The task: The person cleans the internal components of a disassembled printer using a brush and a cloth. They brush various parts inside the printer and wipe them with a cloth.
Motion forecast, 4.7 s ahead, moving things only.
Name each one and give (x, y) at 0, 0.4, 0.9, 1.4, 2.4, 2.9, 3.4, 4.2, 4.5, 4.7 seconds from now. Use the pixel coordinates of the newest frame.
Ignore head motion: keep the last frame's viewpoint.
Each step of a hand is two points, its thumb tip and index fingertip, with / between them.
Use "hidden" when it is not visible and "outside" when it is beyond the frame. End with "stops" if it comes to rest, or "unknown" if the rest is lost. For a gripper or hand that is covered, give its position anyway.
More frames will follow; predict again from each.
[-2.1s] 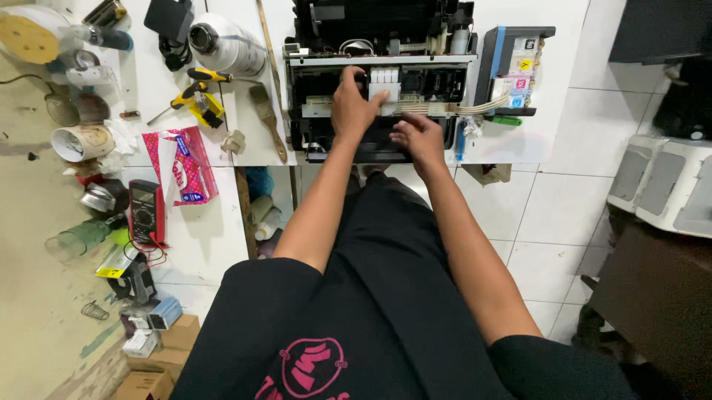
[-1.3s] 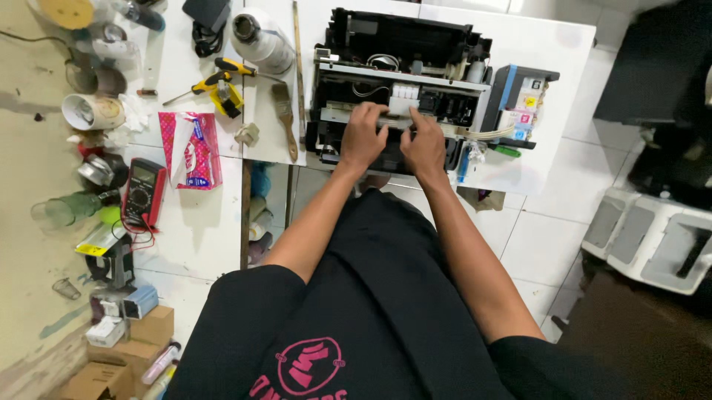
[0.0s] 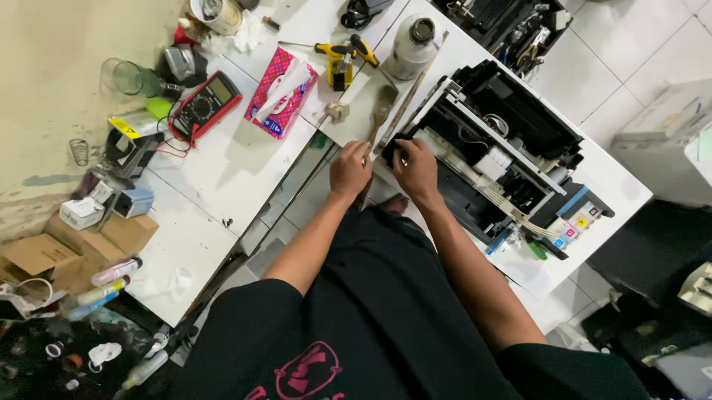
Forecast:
green-handled screwdriver: (534, 248) (534, 248) (534, 248) (534, 248) (534, 248) (527, 244) (539, 203) (486, 198) (462, 179) (381, 153)
left hand: (368, 157)/(370, 144) (382, 154)/(389, 141) (444, 181)/(473, 168) (442, 182)/(482, 173) (465, 185)/(492, 175) (473, 184)/(493, 172) (471, 191)/(489, 174) (438, 182)/(451, 170) (347, 144)/(348, 138) (323, 134)/(322, 128)
right hand: (397, 151)/(396, 144) (407, 156)/(407, 145) (459, 197)/(481, 180) (465, 203)/(488, 180) (549, 262)/(567, 260) (527, 252)/(532, 251) (538, 202)/(550, 198) (481, 205)/(487, 198) (457, 185)/(459, 176) (381, 162)/(385, 153)

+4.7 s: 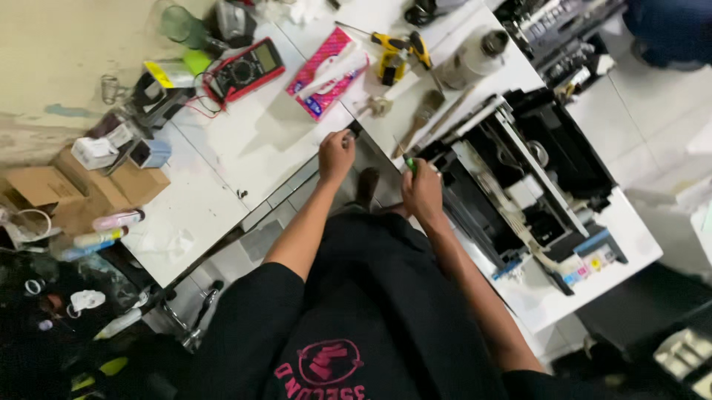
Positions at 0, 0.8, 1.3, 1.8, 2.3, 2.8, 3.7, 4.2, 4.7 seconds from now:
green-handled screwdriver: (408, 162) (438, 177) (484, 206) (488, 204) (493, 209) (497, 215) (501, 218) (499, 220) (515, 243)
left hand: (350, 136)/(349, 130) (346, 109)/(345, 111) (338, 113)/(334, 109) (339, 118)/(335, 111) (402, 169)/(400, 164) (484, 177)/(483, 169) (480, 181)/(480, 174) (480, 188)/(480, 180) (495, 207)/(493, 203)
right hand: (408, 171)/(412, 162) (428, 182)/(433, 176) (467, 207)/(472, 202) (468, 204)/(471, 201) (473, 206)/(474, 205) (485, 211)/(480, 207) (488, 214)/(484, 211) (491, 219)/(484, 215) (504, 236)/(503, 235)

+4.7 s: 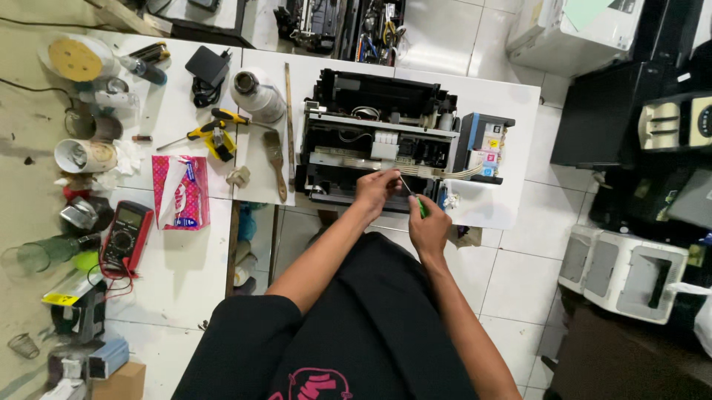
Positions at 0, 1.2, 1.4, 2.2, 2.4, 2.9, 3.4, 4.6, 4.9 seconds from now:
green-handled screwdriver: (416, 201) (413, 176) (411, 174) (410, 175) (410, 176) (417, 176) (433, 166) (419, 159) (419, 161)
left hand: (401, 174)/(398, 170) (398, 162)/(403, 168) (399, 164)/(405, 168) (399, 165)/(405, 167) (400, 165)/(405, 167) (399, 163)/(404, 167) (413, 168)/(414, 165) (355, 152)/(361, 144) (354, 150)/(360, 143)
right hand: (412, 197)/(415, 195) (410, 179)/(413, 170) (406, 178)/(409, 170) (406, 178)/(408, 171) (405, 176)/(406, 169) (411, 176)/(413, 170) (414, 167)/(420, 169) (396, 162)/(399, 163) (395, 166)/(400, 165)

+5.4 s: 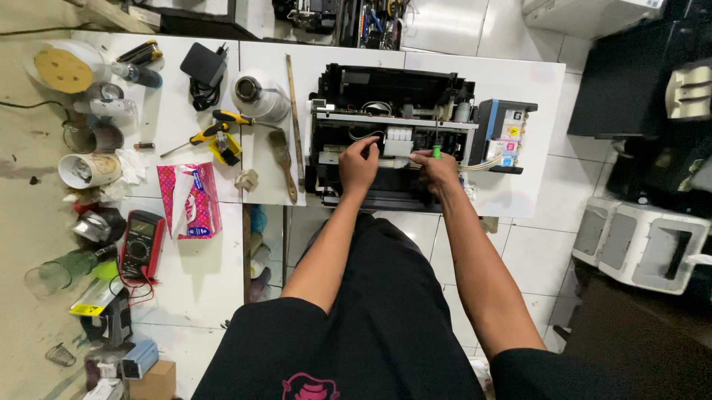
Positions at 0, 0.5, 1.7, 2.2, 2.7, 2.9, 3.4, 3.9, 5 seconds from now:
green-handled screwdriver: (437, 148) (437, 151) (421, 170) (420, 169) (420, 166) (419, 161) (423, 161) (422, 159) (425, 154)
left hand: (374, 146)/(380, 139) (372, 146)/(378, 139) (407, 154)/(402, 143) stops
right hand: (409, 154)/(414, 151) (410, 159)/(413, 154) (422, 182)/(417, 165) (422, 178)/(418, 164) (421, 176)/(417, 165) (424, 173)/(420, 164) (426, 167)/(417, 158) (427, 167)/(420, 164) (430, 157)/(429, 158)

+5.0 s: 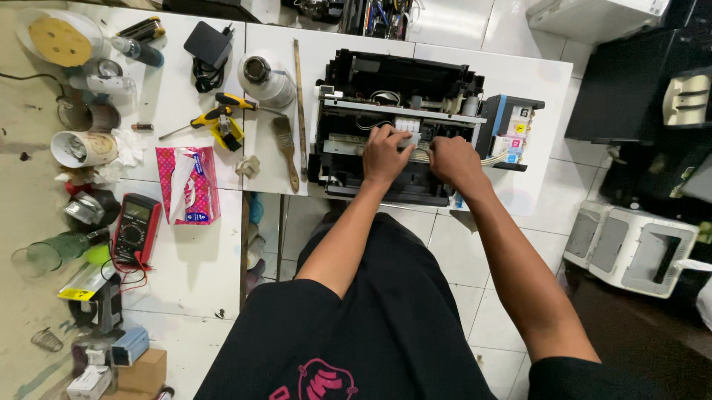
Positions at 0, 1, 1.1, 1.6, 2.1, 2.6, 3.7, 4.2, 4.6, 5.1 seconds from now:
left hand: (412, 146)/(409, 137) (413, 148)/(410, 136) (414, 149)/(411, 137) (414, 149)/(411, 137) (413, 147)/(411, 137) (413, 148)/(405, 138) (393, 135)/(389, 121) (387, 136)/(384, 120) (419, 140)/(384, 117) (416, 140)/(385, 117)
right hand: (433, 150)/(433, 152) (435, 156)/(437, 130) (432, 151)/(440, 152) (439, 146)/(446, 151) (431, 140)/(440, 150) (435, 151)/(433, 140) (432, 149)/(428, 143) (431, 149)/(430, 148) stops

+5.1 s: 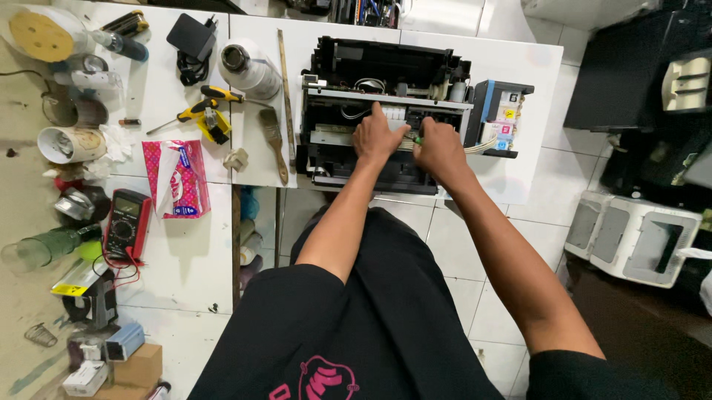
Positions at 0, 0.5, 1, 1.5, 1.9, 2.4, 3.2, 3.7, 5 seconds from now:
green-handled screwdriver: (416, 140) hidden hidden hidden hidden hidden (460, 137) (487, 168) (470, 173)
left hand: (407, 127)/(375, 104) (396, 126)/(374, 104) (398, 127)/(375, 104) (399, 127)/(375, 105) (399, 127)/(375, 105) (398, 128)/(376, 107) (398, 128)/(376, 106) (403, 138)/(376, 104) (388, 139)/(371, 108)
right hand: (416, 144)/(424, 135) (415, 136)/(416, 139) (416, 131)/(428, 138) (409, 141)/(415, 138) (410, 133)/(419, 135) (409, 129)/(421, 135) (460, 139)/(462, 131) (480, 175)/(491, 167) (460, 181)/(473, 167)

